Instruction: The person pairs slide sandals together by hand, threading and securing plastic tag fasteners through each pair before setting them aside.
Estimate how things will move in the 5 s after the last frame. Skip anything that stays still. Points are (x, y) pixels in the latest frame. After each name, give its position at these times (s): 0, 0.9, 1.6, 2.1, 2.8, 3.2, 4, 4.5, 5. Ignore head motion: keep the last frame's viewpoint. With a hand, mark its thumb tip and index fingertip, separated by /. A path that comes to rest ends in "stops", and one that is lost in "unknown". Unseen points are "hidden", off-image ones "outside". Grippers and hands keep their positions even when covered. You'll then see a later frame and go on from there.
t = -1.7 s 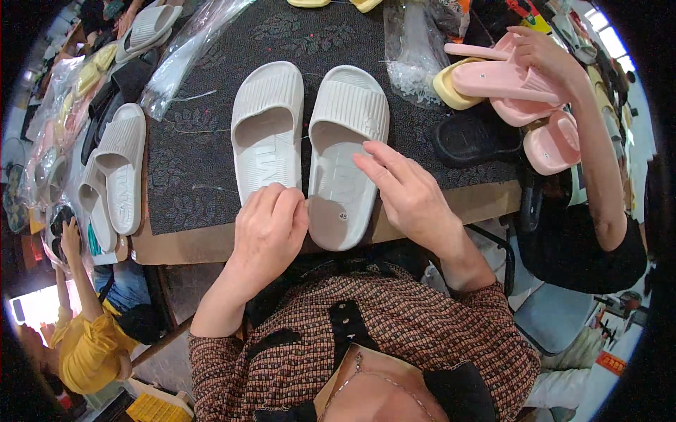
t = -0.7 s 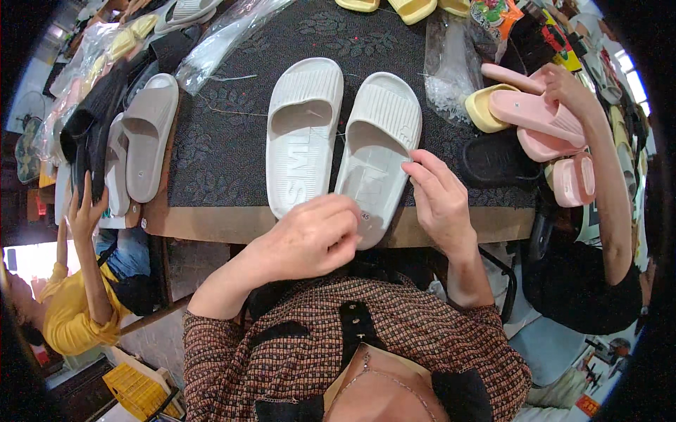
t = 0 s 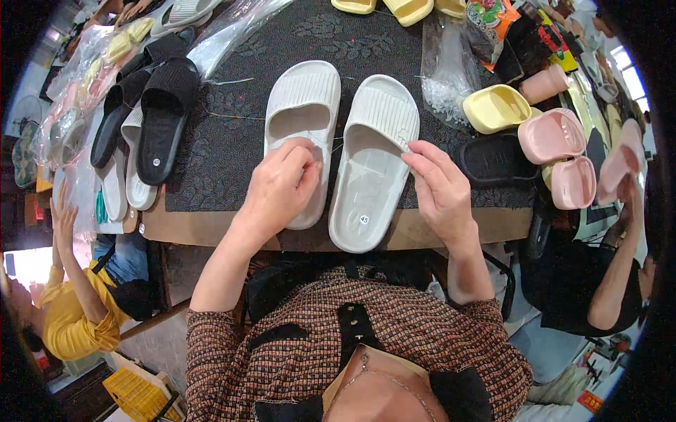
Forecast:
light gray slide sandal: (301, 139) (300, 136) (302, 137) (303, 139) (311, 144) (312, 144) (311, 164) (315, 162) (308, 178)
light gray slide sandal: (373, 161) (377, 202) stops
thin plastic tag fastener: hidden hidden (395, 74) (320, 74) (310, 79) (318, 76) (324, 92) (333, 79) (333, 82)
left hand: (314, 165)/(307, 164) (330, 152)/(316, 150) (331, 148)/(323, 141) (332, 146)/(323, 132) (332, 146)/(322, 128) (331, 148)/(328, 135) (325, 165)/(326, 149) (319, 170)/(326, 151) (323, 110)/(322, 89)
right hand: (417, 173)/(411, 157) (430, 110)/(418, 97) (410, 58)/(405, 57) (313, 62)/(313, 63) (312, 82)/(308, 82) (316, 75)/(313, 76) (323, 100)/(321, 100) (333, 85)/(331, 84) (335, 91)/(335, 90)

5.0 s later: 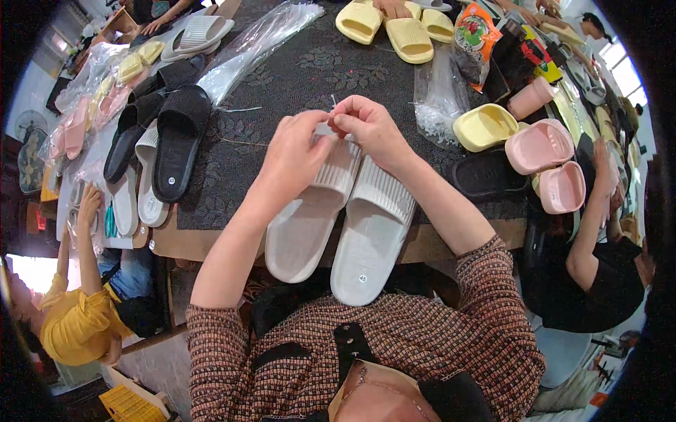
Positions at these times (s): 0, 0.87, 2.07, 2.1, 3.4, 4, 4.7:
light gray slide sandal: (312, 199) (316, 197) (316, 197) (316, 197) (314, 230) (310, 220) (305, 212)
thin plastic tag fastener: (333, 112) (338, 119) (334, 119) (334, 118) hidden (359, 151) (360, 143)
left hand: (325, 138)/(323, 118) (324, 127)/(326, 129) (318, 112)/(320, 115) (318, 112)/(320, 115) (377, 184)/(372, 160) (196, 164)/(192, 157) (171, 181)/(163, 169)
right hand: (335, 120)/(334, 119) (345, 131)/(343, 129) (358, 113)/(356, 111) (358, 113)/(356, 111) (637, 229)/(627, 226) (584, 205)/(597, 185) (339, 208)/(304, 204)

